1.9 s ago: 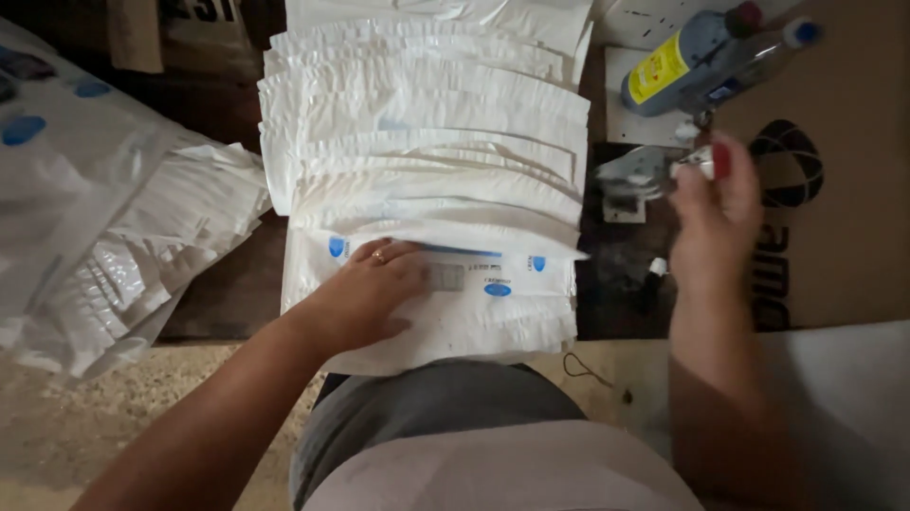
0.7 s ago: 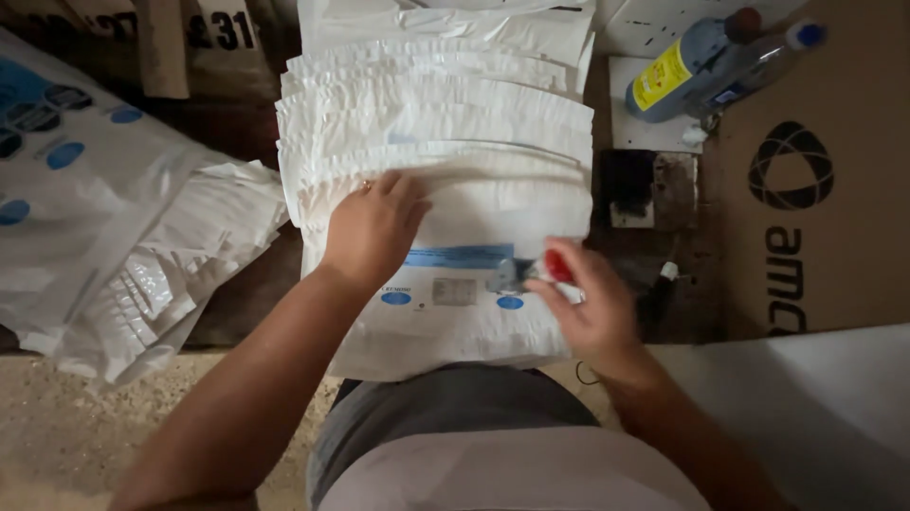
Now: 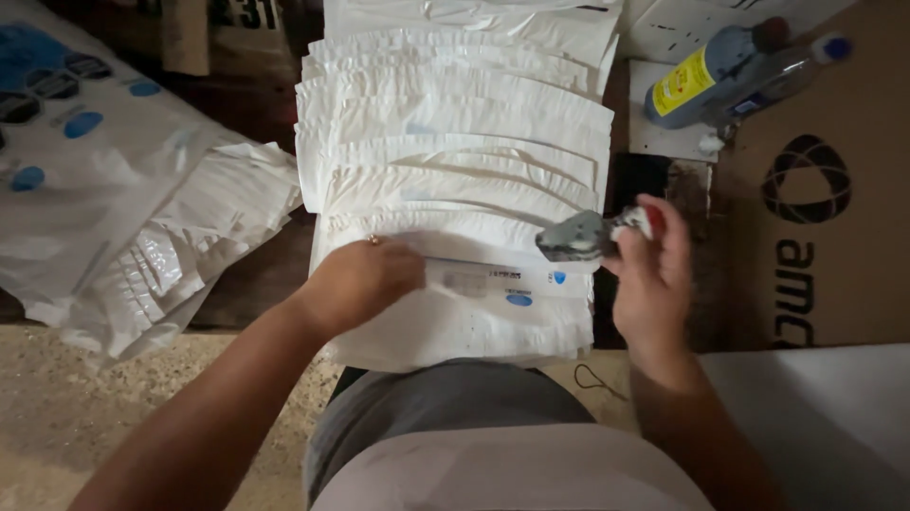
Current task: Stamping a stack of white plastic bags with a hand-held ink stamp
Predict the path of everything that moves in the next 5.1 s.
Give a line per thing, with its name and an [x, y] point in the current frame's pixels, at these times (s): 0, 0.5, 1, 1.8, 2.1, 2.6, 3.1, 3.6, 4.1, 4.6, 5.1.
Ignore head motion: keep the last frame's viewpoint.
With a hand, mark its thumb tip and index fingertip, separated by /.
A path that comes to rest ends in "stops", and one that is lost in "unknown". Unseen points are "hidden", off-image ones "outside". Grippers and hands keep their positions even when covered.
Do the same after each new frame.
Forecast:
ink stamp with red knob: [597, 234] [527, 257] [519, 230] [534, 259] [522, 225] [559, 260] [571, 212] [677, 180] [669, 177] [518, 266] [613, 255]
white plastic bag: [458, 284] [469, 202] [458, 184] hidden hidden hidden hidden hidden hidden hidden hidden
white plastic bag: hidden [455, 276] [455, 276] [460, 205] hidden hidden hidden hidden hidden hidden hidden
white plastic bag: hidden hidden hidden [456, 266] [456, 266] [459, 210] hidden hidden hidden hidden hidden
white plastic bag: hidden hidden hidden hidden hidden [459, 278] [460, 273] [462, 254] [464, 214] [463, 206] hidden
left hand: [414, 282]/[419, 280] [418, 185]/[413, 186] [437, 214]/[438, 196] [459, 205]/[452, 204] [476, 286]/[485, 270] [445, 221]/[442, 219] [437, 311]/[452, 293] [435, 273]/[428, 272] [441, 244]/[436, 212] [403, 327]/[431, 287] [431, 307]/[438, 281]
right hand: [624, 232]/[644, 204] [528, 266]/[546, 237] [508, 238]/[526, 205] [534, 268]/[554, 233] [521, 232]/[536, 195] [568, 258]/[590, 222] [586, 209]/[610, 176] [688, 180]/[717, 149] [679, 172]/[704, 145] [518, 278]/[534, 244] [632, 264]/[669, 226]

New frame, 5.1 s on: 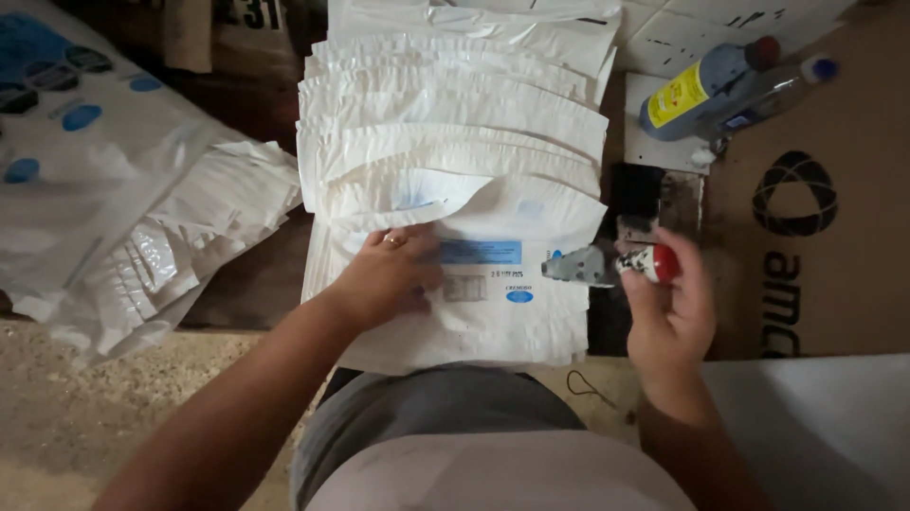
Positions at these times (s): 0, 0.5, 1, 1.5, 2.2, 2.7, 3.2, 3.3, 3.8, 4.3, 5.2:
ink stamp with red knob: [609, 264] [556, 285] [542, 221] [542, 264] [703, 188] [667, 194] [553, 267] [519, 272] [632, 257] [517, 262] [517, 274]
white plastic bag: [455, 287] [463, 221] hidden hidden hidden hidden hidden hidden hidden hidden hidden
white plastic bag: hidden [456, 285] [458, 274] [466, 198] hidden hidden hidden hidden hidden hidden hidden
white plastic bag: hidden hidden hidden [456, 283] [470, 258] [471, 220] [464, 204] [467, 200] hidden hidden hidden
white plastic bag: hidden hidden hidden hidden hidden [459, 286] [459, 286] [459, 286] [460, 280] [466, 204] hidden
white plastic bag: hidden hidden hidden hidden hidden hidden hidden hidden hidden [457, 278] [468, 205]
left hand: [426, 311]/[434, 286] [433, 232]/[431, 235] [438, 292]/[439, 275] [437, 215]/[438, 215] [440, 269]/[434, 268] [449, 252]/[448, 215] [417, 312]/[447, 273] [408, 319]/[438, 290] [425, 295]/[422, 296] [443, 198]/[436, 187] [456, 217]/[451, 209]
right hand: [627, 274]/[663, 237] [559, 294]/[585, 263] [548, 218]/[571, 183] [545, 273]/[568, 239] [721, 191]/[753, 163] [677, 192]/[701, 164] [568, 270]/[584, 238] [522, 284]/[538, 250] [662, 264]/[686, 230] [516, 275]/[533, 243] [519, 289]/[539, 258]

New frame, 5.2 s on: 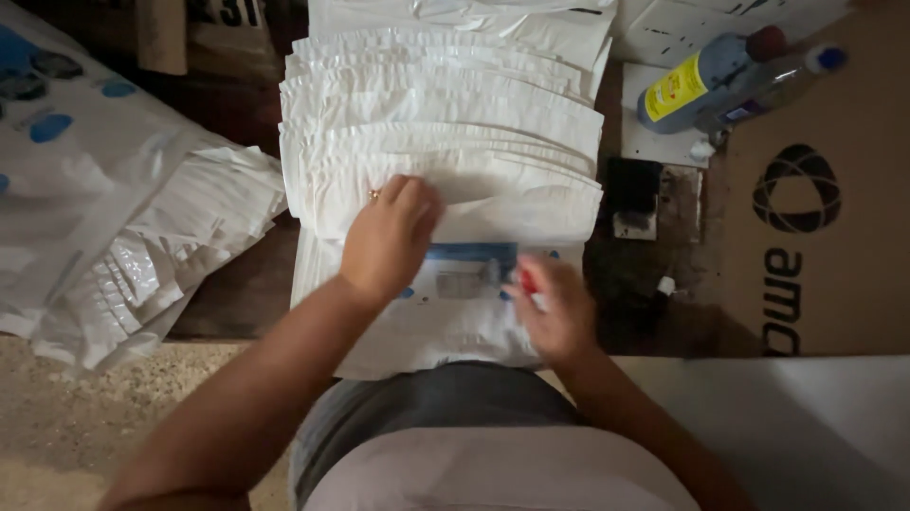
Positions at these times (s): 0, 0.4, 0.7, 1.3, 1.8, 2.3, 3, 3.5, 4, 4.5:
ink stamp with red knob: [509, 277] [611, 211] [687, 190] [662, 179] [510, 285] [587, 306] [695, 192] [656, 194] [677, 207] [533, 294]
white plastic bag: [449, 288] [451, 287] [456, 278] [457, 206] [457, 204] hidden hidden hidden hidden hidden
white plastic bag: hidden hidden hidden [449, 297] [449, 297] [454, 255] [458, 251] hidden hidden hidden
white plastic bag: hidden hidden hidden hidden hidden [447, 311] [450, 312] [459, 248] [470, 194] [462, 202]
left hand: [446, 220]/[441, 211] [418, 305]/[422, 295] [412, 279]/[409, 285] [440, 295]/[456, 227] [382, 328]/[417, 292] [405, 253]/[409, 248] [395, 353]/[411, 336] [398, 259]/[400, 259] [423, 245]/[416, 158] [380, 345]/[393, 323]
right hand: [512, 292]/[532, 260] [631, 210]/[661, 179] [704, 191]/[736, 161] [669, 182]/[695, 154] [508, 298]/[526, 264] [581, 309]/[609, 275] [717, 201]/[757, 169] [668, 193]/[691, 166] [694, 218]/[731, 190] [536, 303]/[553, 266]

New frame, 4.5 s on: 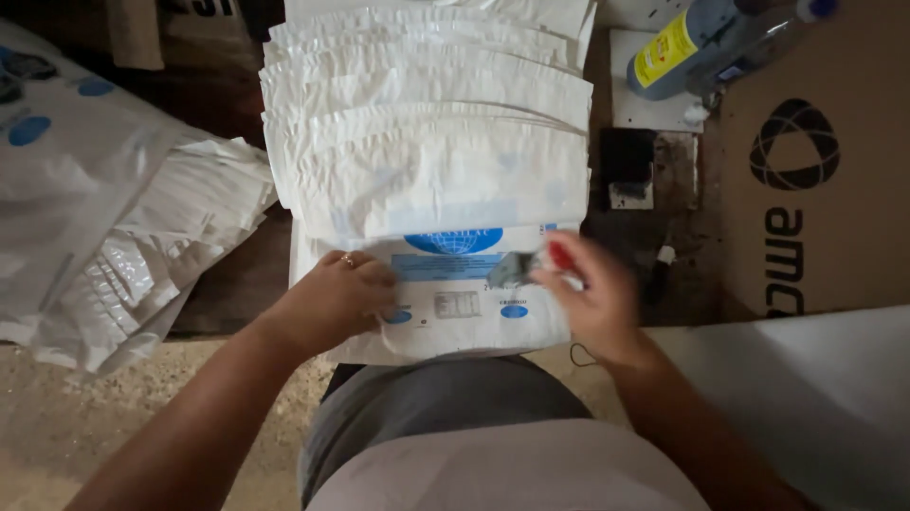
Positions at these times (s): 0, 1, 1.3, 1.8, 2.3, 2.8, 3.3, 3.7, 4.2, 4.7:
ink stamp with red knob: [529, 265] [525, 247] [604, 278] [513, 271] [680, 151] [657, 151] [528, 274] [574, 248] [485, 293] [589, 296]
white plastic bag: [449, 294] [442, 179] hidden hidden hidden hidden hidden hidden hidden hidden
white plastic bag: hidden [441, 289] [439, 268] [441, 189] hidden hidden hidden hidden hidden hidden
white plastic bag: hidden hidden hidden [437, 299] [439, 291] [450, 281] [442, 192] [434, 177] hidden hidden
white plastic bag: hidden hidden hidden hidden hidden hidden [435, 288] [435, 286] [425, 193] hidden
left hand: [379, 328]/[391, 306] [398, 325]/[416, 304] [404, 265]/[410, 263] [415, 332]/[434, 312] [376, 347]/[394, 330] [382, 306]/[379, 291] [399, 215]/[402, 198] [381, 297]/[387, 287] [412, 237]/[410, 216] [374, 328]/[387, 304]
right hand: [533, 274]/[548, 236] [524, 250]/[542, 210] [612, 281]/[643, 241] [513, 275]/[526, 232] [693, 151]/[727, 120] [665, 152]/[690, 121] [518, 291]/[542, 251] [576, 260]/[611, 219] [485, 302]/[501, 275] [603, 307]/[649, 268]

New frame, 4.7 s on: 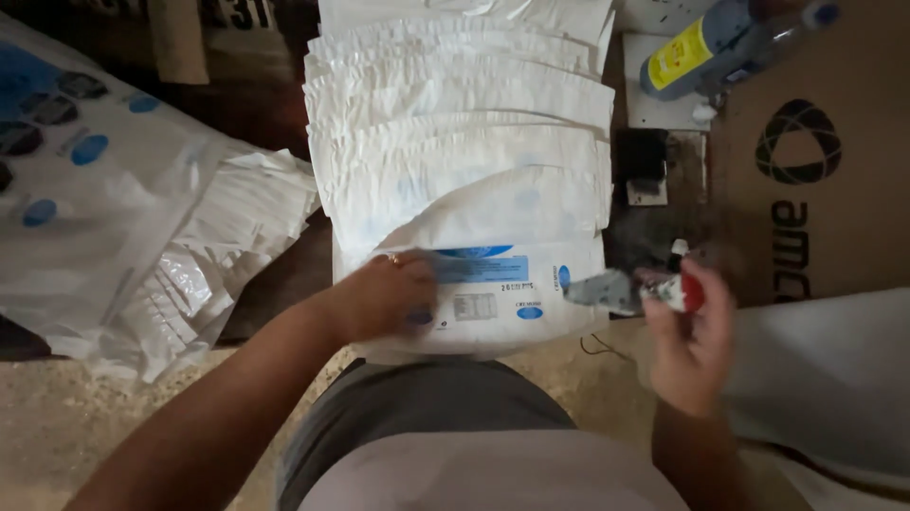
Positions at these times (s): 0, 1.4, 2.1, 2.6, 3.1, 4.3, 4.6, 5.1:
ink stamp with red knob: [633, 292] [544, 210] [691, 157] [670, 150] [569, 232] [635, 227] [566, 268] [599, 216]
white plastic bag: hidden [473, 262] [481, 239] [488, 193] [485, 177] hidden hidden hidden
white plastic bag: hidden hidden hidden [484, 256] [484, 256] [479, 229] [500, 183] hidden
left hand: [420, 329]/[430, 305] [466, 234]/[473, 225] [446, 254]/[442, 251] [434, 215]/[430, 219] [447, 291]/[467, 251] [459, 267]/[466, 262] [458, 209]/[459, 200] [437, 312]/[454, 291]
right hand: [647, 303]/[689, 265] [547, 219]/[566, 188] [698, 161]/[727, 127] [677, 149]/[704, 120] [569, 242]/[588, 207] [649, 234]/[687, 197] [572, 279]/[594, 247] [609, 217]/[634, 180]

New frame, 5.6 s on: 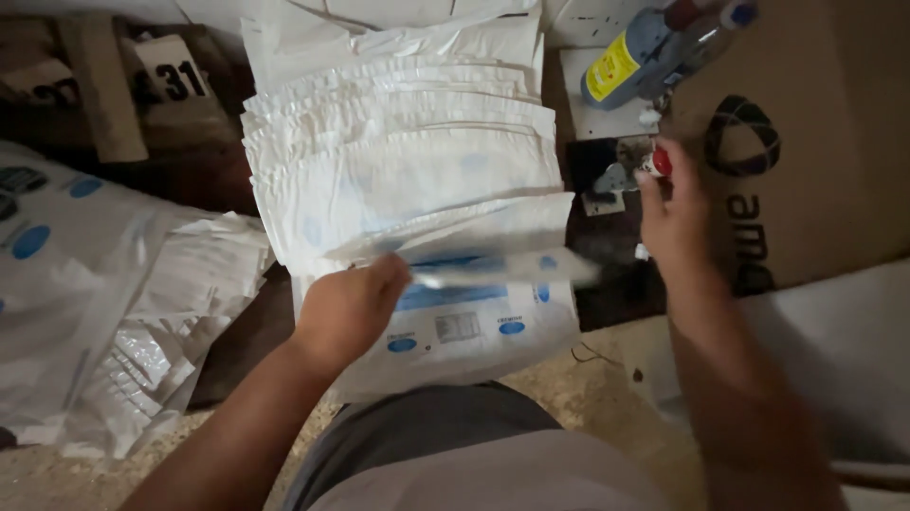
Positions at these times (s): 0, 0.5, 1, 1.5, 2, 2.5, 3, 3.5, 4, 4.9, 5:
ink stamp with red knob: [633, 172] [615, 159] [501, 312] [607, 308] [499, 301] [655, 203] [616, 168] [637, 155] [499, 331] [635, 325] [635, 328]
white plastic bag: [455, 273] [437, 210] [435, 215] hidden hidden hidden hidden hidden hidden hidden hidden
white plastic bag: hidden [445, 311] [445, 311] [438, 302] [434, 209] hidden hidden hidden hidden hidden hidden
white plastic bag: hidden hidden hidden hidden [436, 322] [449, 321] [450, 298] [434, 203] stops
left hand: [396, 283]/[396, 287] [432, 312]/[444, 245] [388, 375]/[411, 326] [396, 310]/[398, 306] [430, 363]/[448, 351] [389, 365]/[403, 355] [389, 299]/[390, 290] [334, 191]/[330, 179] [395, 390]/[405, 342] [373, 331]/[376, 327] [374, 337]/[374, 341]
right hand: [639, 173]/[661, 142] [622, 157]/[639, 126] [505, 332]/[513, 299] [621, 322]/[649, 284] [505, 305]/[513, 270] [673, 211]/[701, 181] [621, 167]/[639, 138] [649, 156]/[674, 126] [502, 342]/[513, 313] [661, 334]/[690, 301] [660, 337]/[687, 303]

